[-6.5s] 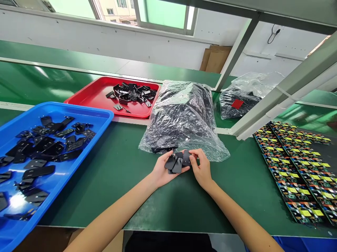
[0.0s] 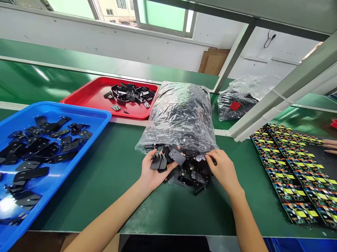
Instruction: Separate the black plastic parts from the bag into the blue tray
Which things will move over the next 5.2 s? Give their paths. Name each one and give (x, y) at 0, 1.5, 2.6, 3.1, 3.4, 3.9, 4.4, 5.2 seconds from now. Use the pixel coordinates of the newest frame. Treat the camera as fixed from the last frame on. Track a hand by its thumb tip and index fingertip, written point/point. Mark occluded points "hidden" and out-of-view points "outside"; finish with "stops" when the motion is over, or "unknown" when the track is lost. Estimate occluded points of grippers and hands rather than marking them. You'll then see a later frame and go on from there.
handful of black plastic parts: (166, 159) (171, 161) (101, 172) outside hidden hidden hidden hidden
handful of black plastic parts: hidden hidden hidden hidden hidden hidden (150, 156) (176, 176)
left hand: (159, 151)/(170, 146) (164, 151)/(177, 147) (85, 170)/(105, 156) outside outside (141, 151)/(134, 155) (156, 159)/(158, 153) (171, 154)/(183, 150)
right hand: (208, 156)/(206, 157) (194, 168)/(187, 166) unknown

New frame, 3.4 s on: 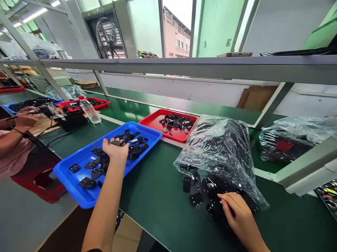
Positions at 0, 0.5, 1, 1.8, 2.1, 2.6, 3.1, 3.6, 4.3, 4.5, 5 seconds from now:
handful of black plastic parts: hidden hidden (188, 169) (207, 197) (206, 187) (211, 187) (207, 187) (205, 183) (201, 177) (200, 177) (206, 188)
left hand: (105, 138)/(119, 134) (182, 162)/(176, 164) (192, 173)/(194, 169) (205, 173)/(216, 175) (198, 164)/(211, 167) (205, 173)/(224, 182) (205, 176)/(219, 179) (199, 166)/(217, 172) (193, 162)/(211, 167) (193, 162)/(210, 166) (202, 169)/(218, 178)
right hand: (224, 202)/(218, 197) (215, 217)/(212, 197) (226, 194)/(223, 194) (220, 200)/(213, 193) (208, 204)/(208, 193) (219, 197)/(214, 189) (219, 197)/(213, 190) (225, 196)/(220, 188) (217, 205)/(215, 195) (219, 202)/(217, 196) (227, 196)/(224, 188)

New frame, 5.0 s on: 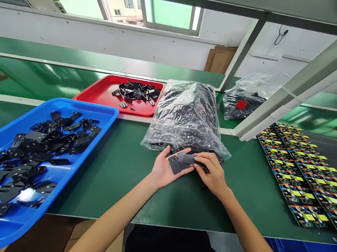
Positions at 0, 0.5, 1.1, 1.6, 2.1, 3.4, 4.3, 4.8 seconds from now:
handful of black plastic parts: (179, 163) (179, 162) (173, 153) (174, 155) (181, 161) (172, 159) (177, 164) (174, 163)
left hand: (171, 146)/(189, 149) (172, 148)/(189, 150) (167, 144)/(181, 142) (166, 144)/(183, 142) (175, 149)/(188, 151) (170, 146)/(182, 144) (174, 149)/(188, 152) (173, 149)/(187, 151)
right hand: (198, 164)/(195, 159) (196, 165)/(193, 159) (202, 160)/(200, 159) (195, 164)/(195, 167) (201, 162)/(197, 161) (200, 158)/(199, 161) (197, 158)/(196, 158) (199, 158)/(198, 160)

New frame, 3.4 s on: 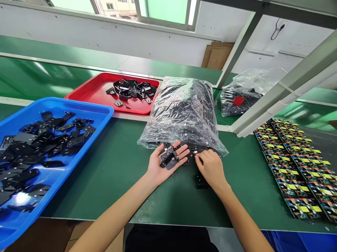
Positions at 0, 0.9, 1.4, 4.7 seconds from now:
handful of black plastic parts: (169, 157) (174, 163) (172, 162) hidden
left hand: (167, 145)/(179, 142) (171, 148)/(185, 150) (170, 148)/(184, 149) (208, 189)/(200, 189)

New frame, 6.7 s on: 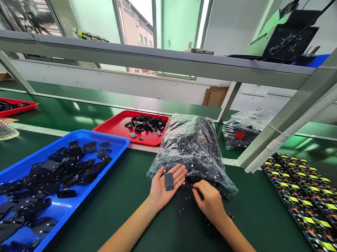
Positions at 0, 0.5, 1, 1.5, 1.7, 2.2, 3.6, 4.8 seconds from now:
handful of black plastic parts: (169, 181) (179, 190) (173, 182) (174, 183) (174, 183) (179, 185) (181, 187) (182, 187)
left hand: (166, 167)/(179, 165) (174, 172)/(189, 174) (168, 169)/(183, 166) (169, 169)/(185, 169) (169, 169)/(186, 170) (173, 171)/(188, 174) (175, 171)/(191, 174) (175, 171)/(191, 173)
right hand: (197, 188)/(194, 190) (189, 198)/(185, 195) (197, 186)/(193, 181) (196, 187)/(195, 187) (201, 183)/(200, 182) (203, 185)/(199, 185) (201, 192)/(197, 189) (204, 203)/(206, 201)

